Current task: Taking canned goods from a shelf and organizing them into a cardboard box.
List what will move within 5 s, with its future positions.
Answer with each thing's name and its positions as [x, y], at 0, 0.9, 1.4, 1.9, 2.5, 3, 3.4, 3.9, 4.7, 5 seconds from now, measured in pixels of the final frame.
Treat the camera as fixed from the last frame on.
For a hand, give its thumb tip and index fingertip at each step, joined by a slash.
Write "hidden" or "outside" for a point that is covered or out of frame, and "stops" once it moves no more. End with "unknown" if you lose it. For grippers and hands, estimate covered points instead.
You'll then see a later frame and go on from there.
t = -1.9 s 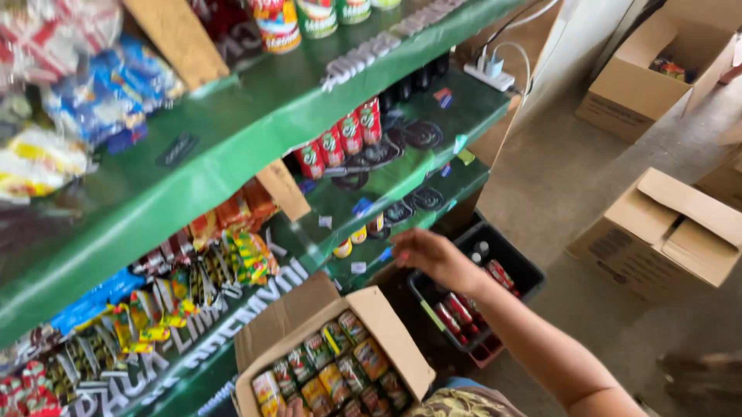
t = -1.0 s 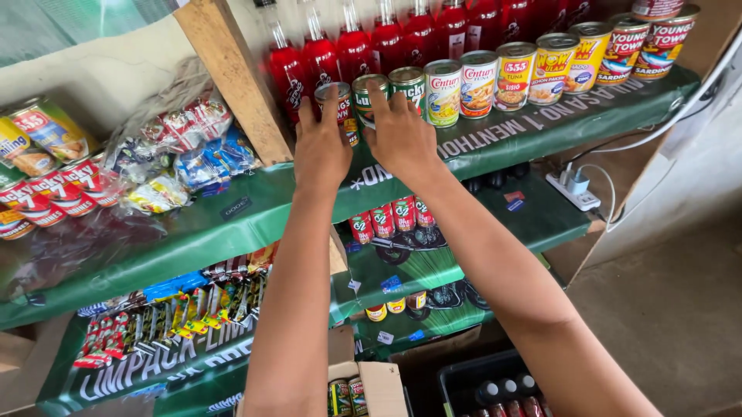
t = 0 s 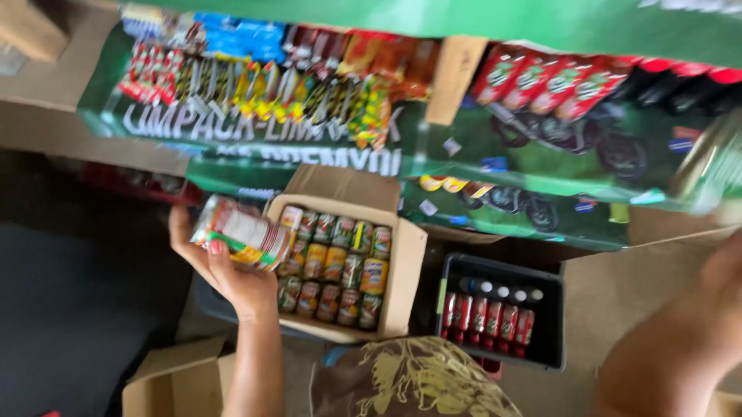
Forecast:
red and green Young's Town sardine can: [242, 233] [284, 285] [281, 281] [283, 281] [277, 292] stops
green Lucky 7 sardine can: [712, 164] [408, 341] [395, 347] [392, 343] [357, 306] [367, 307] [370, 308] [371, 309] [378, 315] [378, 315]
left hand: [229, 241]/[190, 212] [299, 292]/[283, 277] [293, 299]/[288, 273] [292, 302]/[298, 281] [360, 301]/[362, 286] [376, 306]/[360, 287] [367, 313]/[364, 286] [366, 317]/[361, 288] [406, 251]/[410, 240] [725, 35]/[718, 33]
right hand: [712, 229]/[727, 215] [422, 310]/[400, 320] [407, 320]/[391, 328] [403, 317]/[396, 322] [378, 302]/[382, 298] [399, 332]/[395, 329] [407, 336]/[403, 333] [402, 329]/[399, 327] [404, 317]/[403, 314] [443, 310]/[439, 307]

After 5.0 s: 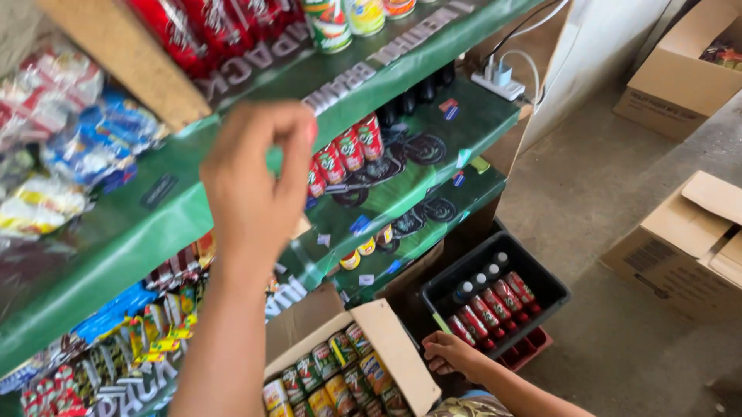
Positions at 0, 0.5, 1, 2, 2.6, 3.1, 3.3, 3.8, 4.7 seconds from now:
green Lucky 7 sardine can: [328, 23] [325, 11] [331, 4] [336, 397] [351, 385] [354, 336] [352, 338] [349, 327] hidden
white and orange Century tuna can: [398, 7] [398, 7] [398, 7] hidden hidden hidden hidden hidden outside
left hand: [306, 123]/[300, 126] outside outside [323, 382]/[323, 390] [347, 367]/[343, 380] [366, 336]/[352, 340] [364, 334]/[344, 337] [360, 335]/[334, 326] [368, 347]/[354, 334]
right hand: [427, 345]/[424, 344] [480, 312]/[475, 312] [474, 304]/[467, 306] [428, 336]/[427, 338] [435, 344]/[435, 346] [480, 327]/[478, 330] [494, 327]/[492, 331] [480, 303]/[476, 304] [384, 6]/outside

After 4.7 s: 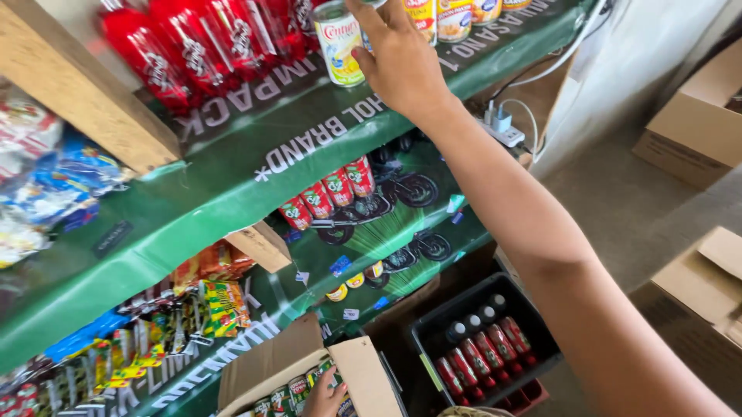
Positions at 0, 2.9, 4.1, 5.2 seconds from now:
white and yellow-green Century tuna can: [340, 44] [304, 377] [312, 372] [312, 380]
white and orange Century tuna can: [374, 16] hidden [401, 367] [283, 392]
left hand: [346, 382]/[335, 365] [321, 375]/[293, 384] [327, 376]/[299, 378] [293, 382]/[275, 396]

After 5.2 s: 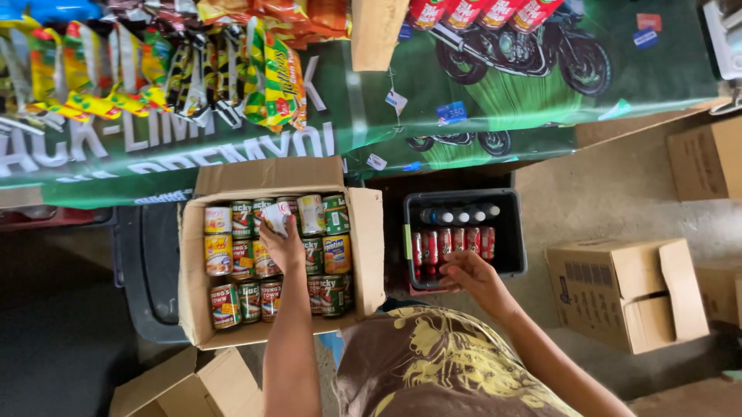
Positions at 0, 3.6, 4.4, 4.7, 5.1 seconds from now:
yellow and white 555 tuna can: hidden [319, 328] [288, 298] [301, 284] [330, 250]
yellow-orange Wow Ulam can: hidden outside [434, 305] [413, 315] [409, 333]
left hand: [291, 217]/[264, 219] [351, 333]/[288, 295] [293, 293]/[291, 289] [309, 280]/[300, 281] [343, 255]/[330, 251]
right hand: [453, 269]/[446, 260] outside [446, 278]/[418, 290] [421, 291]/[410, 291] [416, 313]/[412, 313]

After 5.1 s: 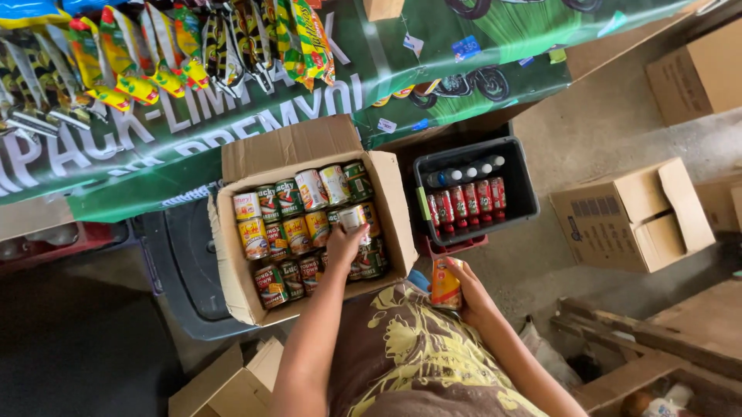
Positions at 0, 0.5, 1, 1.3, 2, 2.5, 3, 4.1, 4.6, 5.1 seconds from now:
yellow-orange Wow Ulam can: [446, 283] [441, 284] [446, 280] [449, 279] [431, 283] [380, 271] [374, 258] [329, 223] [331, 223] [337, 223]
left hand: [365, 227]/[351, 227] [377, 222]/[356, 223] [373, 225]/[356, 228] [365, 229]/[346, 214] [365, 226]/[353, 213] [392, 244]/[393, 238] [381, 238]/[372, 232] [348, 226]/[312, 223] [348, 227]/[314, 221] [335, 221]/[318, 216]
right hand: [450, 262]/[445, 264] [449, 264]/[445, 265] [452, 260]/[448, 262] [455, 260]/[451, 259] [438, 259]/[433, 257] [419, 256]/[414, 244] [391, 276]/[393, 256] [409, 279]/[409, 271] [411, 278]/[411, 270] [416, 276]/[416, 270]

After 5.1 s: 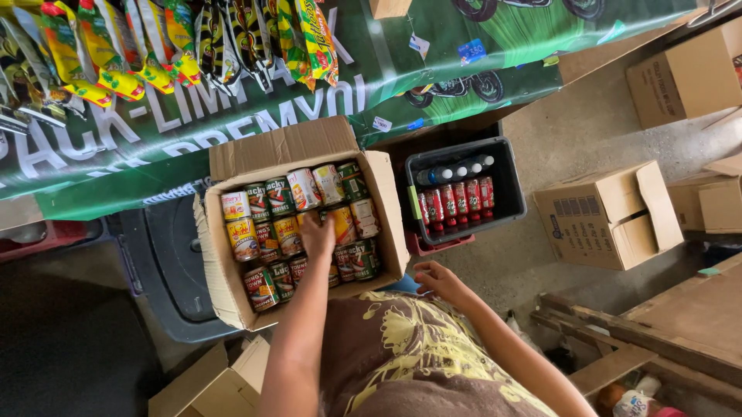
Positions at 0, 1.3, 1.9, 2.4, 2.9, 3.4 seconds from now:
white and orange Century tuna can: [304, 189] [312, 213] [341, 265] [347, 261] stops
left hand: [330, 219]/[311, 215] [327, 221]/[293, 214] [352, 271]/[319, 249] [352, 266]/[327, 242] [342, 260]/[338, 247] [336, 256]/[329, 247]
right hand: [417, 274]/[416, 267] [423, 274]/[423, 268] [414, 272]/[413, 265] [391, 273]/[391, 262] [368, 281]/[359, 257] [363, 290]/[357, 266]

